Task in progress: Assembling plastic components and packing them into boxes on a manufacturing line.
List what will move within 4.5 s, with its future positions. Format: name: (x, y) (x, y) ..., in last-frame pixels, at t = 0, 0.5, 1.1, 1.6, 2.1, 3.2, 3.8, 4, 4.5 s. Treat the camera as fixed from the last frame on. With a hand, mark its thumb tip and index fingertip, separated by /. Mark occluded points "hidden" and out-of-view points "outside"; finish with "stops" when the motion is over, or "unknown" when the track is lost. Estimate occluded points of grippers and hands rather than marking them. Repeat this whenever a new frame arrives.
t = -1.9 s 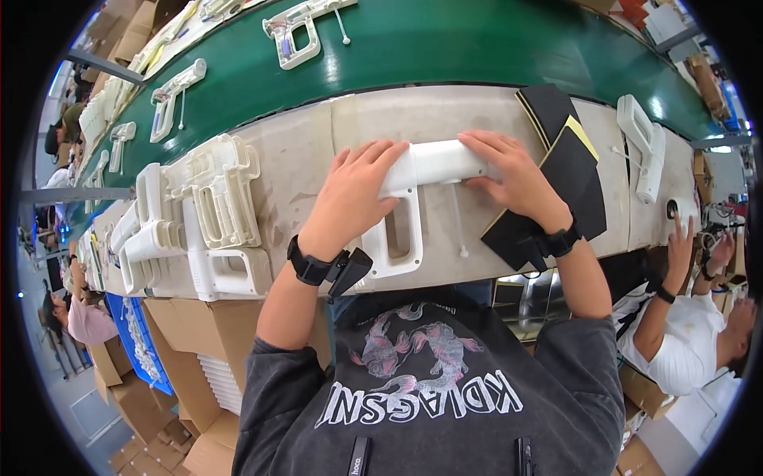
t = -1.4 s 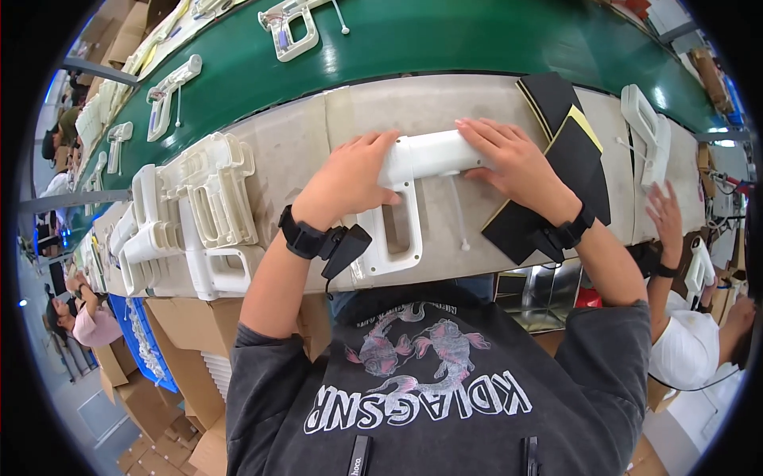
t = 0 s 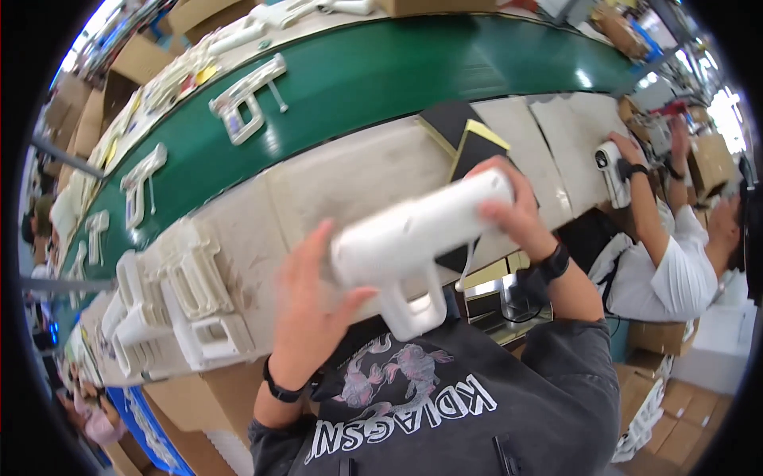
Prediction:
white assembled toy gun: (417, 240) (571, 128) (564, 130) stops
black foam pad sheet with yellow backing: (475, 161) (475, 161) (447, 220) (267, 326) (261, 331) (302, 307) (328, 339) (334, 331) (326, 327)
white toy gun half with motor and battery: (247, 93) (247, 93) (247, 93) (251, 87) (247, 97) (325, 221) stops
small black foam pad: hidden hidden hidden hidden hidden hidden hidden (332, 297) (322, 209)
left hand: (367, 289)/(338, 238) (333, 269)/(329, 246) (447, 226)/(444, 198) (280, 341)/(268, 307) (278, 347)/(250, 306) (306, 324)/(296, 285) (341, 358)/(340, 329) (343, 362)/(344, 330) (332, 346)/(334, 323)
right hand: (489, 204)/(480, 175) (595, 153)/(581, 158) (560, 130)/(557, 128) (276, 125)/(269, 117) (275, 137)/(272, 130) (346, 273)/(323, 255) (353, 319)/(339, 313) (348, 286)/(335, 285) (337, 208)/(326, 199)

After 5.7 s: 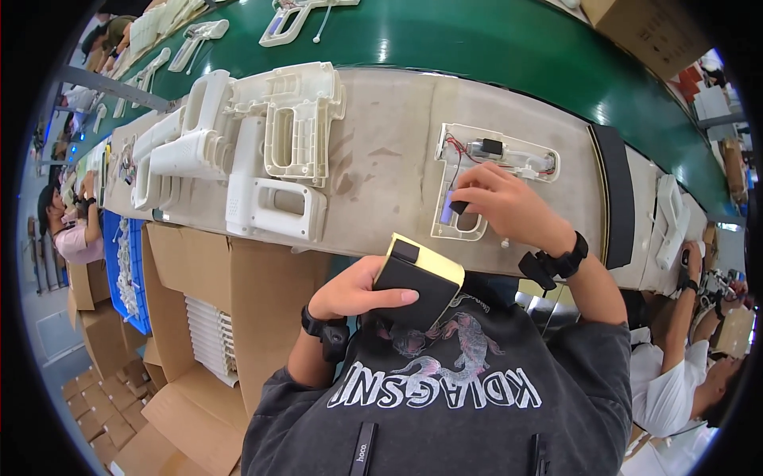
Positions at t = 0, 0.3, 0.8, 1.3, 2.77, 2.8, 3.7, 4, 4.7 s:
black foam pad sheet with yellow backing: (417, 283) (418, 282) (458, 264) (585, 233) stops
white toy gun half with motor and battery: (489, 157) (489, 157) (489, 157) (489, 157) (493, 165) (494, 165) (493, 167) (548, 201) (686, 229)
white toy gun cover shell: (256, 190) (256, 190) (256, 190) (256, 190) (484, 155) (485, 155) (485, 154) (525, 183) (693, 234)
left hand: (413, 301)/(430, 280) (413, 295)/(428, 272) (455, 298)/(468, 243) (308, 167)/(257, 140) (460, 163)/(457, 115) (459, 162)/(457, 116) (465, 171)/(469, 121) (503, 182)/(497, 100) (478, 173)/(486, 162)
right hand: (474, 213)/(456, 201) (473, 210)/(445, 201) (483, 286)/(465, 231) (631, 197)/(639, 175) (529, 187)/(530, 136) (528, 188)/(530, 136) (533, 187)/(525, 150) (571, 246)/(560, 200) (674, 226)/(670, 225)

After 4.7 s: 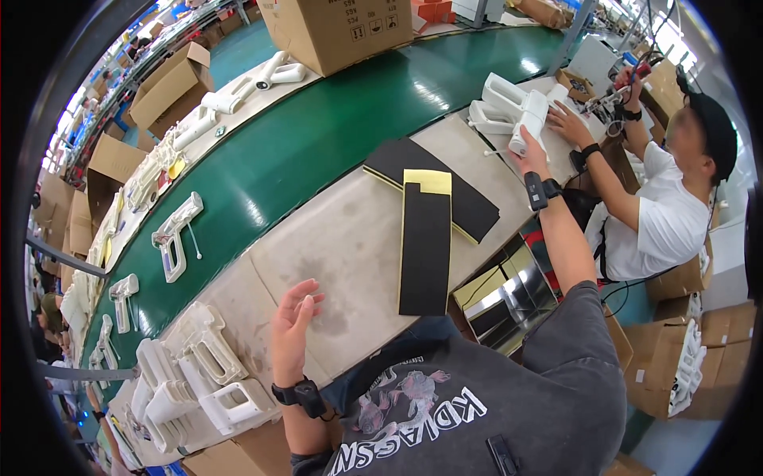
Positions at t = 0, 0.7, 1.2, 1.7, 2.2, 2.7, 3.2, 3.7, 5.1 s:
black foam pad sheet with yellow backing: (426, 243) (426, 243) (426, 243) (427, 242) (416, 248) (326, 323) (332, 371) (346, 380) (263, 324)
white toy gun half with motor and battery: (527, 115) (498, 134) (503, 140) (503, 140) (503, 140) (503, 140) hidden hidden hidden
white toy gun half with motor and battery: (178, 224) (178, 224) (178, 226) (187, 218) (238, 239) (302, 290) (302, 290) (302, 290) (329, 270)
white toy gun cover shell: (531, 113) (497, 139) (501, 145) (501, 145) (501, 145) (501, 145) hidden hidden hidden
small black foam pad: hidden hidden hidden hidden hidden (281, 296) (309, 346) (326, 326) (383, 239)
left hand: (307, 297)/(311, 281) (299, 299)/(301, 285) (208, 226)/(185, 229) (195, 245)/(158, 246) (252, 286)/(212, 282) (314, 341)/(303, 331) (343, 376)/(336, 361) (348, 389)/(345, 367) (320, 279)/(313, 264)
right hand: (521, 125)/(520, 127) (506, 154)/(520, 150) (519, 174)/(522, 166) (446, 250)/(461, 233) (435, 238)/(449, 216) (367, 339)/(346, 300) (320, 342)/(308, 335) (339, 320)/(323, 315) (389, 247)/(383, 232)

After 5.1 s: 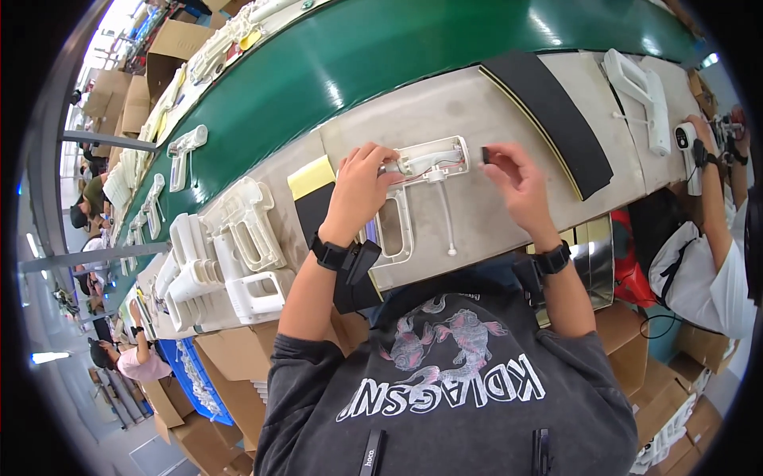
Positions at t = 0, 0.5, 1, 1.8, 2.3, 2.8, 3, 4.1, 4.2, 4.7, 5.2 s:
black foam pad sheet with yellow backing: (320, 214) (320, 214) (336, 237) (318, 259) (367, 314) (363, 316) (365, 313) (369, 293) (382, 282) (539, 167) (522, 171)
white toy gun half with motor and battery: (414, 170) (413, 167) (390, 178) stops
white toy gun cover shell: (240, 283) (240, 283) (240, 283) (240, 283) (240, 283) (240, 283) (240, 283) (240, 283) (240, 283) (245, 280) (226, 291)
small black foam pad: (485, 155) (458, 151) (388, 166) (394, 165) stops
left hand: (398, 177)/(395, 158) (394, 180)/(392, 162) (335, 217)/(310, 198) (330, 283)/(303, 250) (373, 341)/(377, 308) (366, 353)/(372, 321) (366, 348)/(370, 316) (372, 329)/(374, 291) (385, 323)/(390, 284) (256, 281)/(228, 278) (243, 308)/(205, 296)
right hand: (488, 166)/(488, 147) (464, 163)/(460, 143) (399, 175)/(387, 160) (348, 226)/(324, 212) (397, 305)/(379, 295) (405, 224)/(379, 226) (397, 225)/(375, 231) (402, 230)/(395, 218) (409, 265)/(388, 237) (571, 124)/(563, 94) (515, 163)/(500, 141)

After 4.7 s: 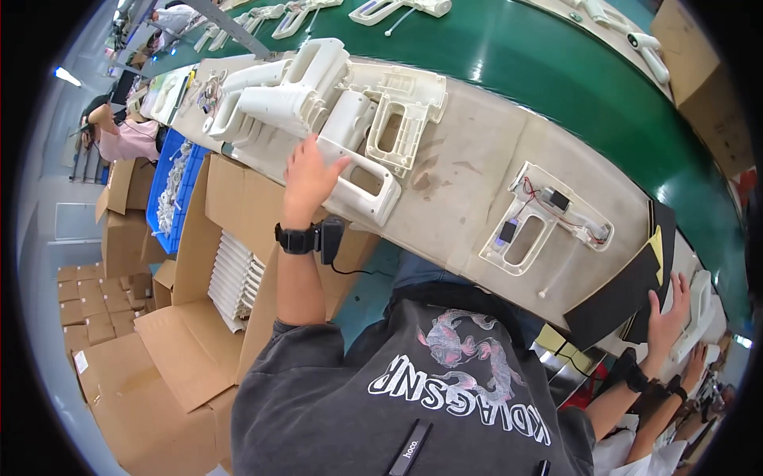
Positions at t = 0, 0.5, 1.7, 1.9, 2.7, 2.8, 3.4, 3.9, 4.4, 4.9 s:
white toy gun half with motor and battery: (552, 208) (552, 208) (567, 220) (567, 222) (576, 227) (590, 229) (696, 299) (699, 317) (707, 346) (692, 343)
white toy gun cover shell: (337, 149) (331, 143) (576, 212) (576, 214) (591, 221) (606, 224) (698, 302) (701, 321) (708, 350) (693, 346)
left hand: (347, 159)/(322, 131) (330, 174)/(300, 127) (532, 215)/(573, 185) (530, 215)/(571, 185) (520, 220)/(566, 185) (529, 218)/(577, 182) (544, 247)/(582, 205) (482, 263)/(508, 232) (499, 282)/(520, 253) (453, 249)/(458, 228)
right hand: (660, 292)/(673, 271) (632, 286)/(640, 265) (589, 253)/(605, 216) (587, 253)/(603, 217) (570, 246)/(579, 213) (577, 248)/(587, 215) (665, 319)/(671, 320) (682, 308)/(671, 318) (674, 348)/(687, 348) (609, 271)/(624, 249)

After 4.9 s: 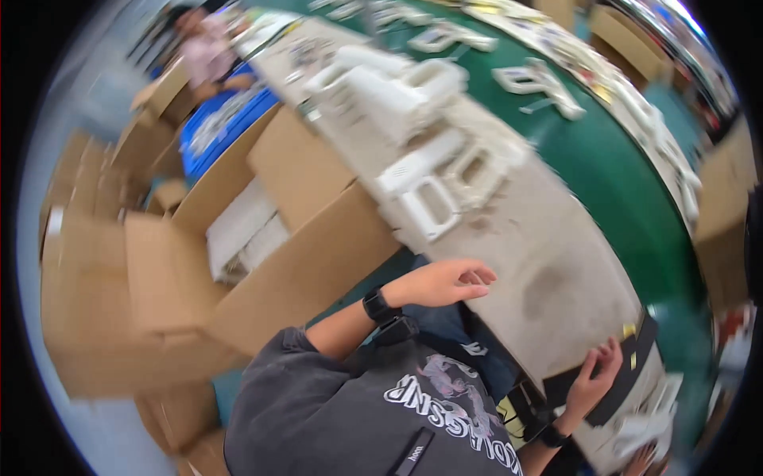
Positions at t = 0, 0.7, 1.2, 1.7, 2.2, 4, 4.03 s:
bunch of white toy gun cover shells: hidden (252, 276) (260, 285) (263, 270) (259, 271) (408, 278) (411, 259)
left hand: (483, 290)/(490, 275) (250, 263)/(246, 271) (268, 269)/(260, 283) (269, 266)/(272, 271) (268, 271)/(264, 278) (360, 257)/(382, 208) (346, 244)/(362, 198)
right hand: (593, 352)/(610, 339) (523, 283)/(522, 274) (520, 290)/(522, 283) (517, 286)/(516, 283) (517, 287)/(515, 284) (419, 356)/(404, 314) (421, 342)/(411, 296)

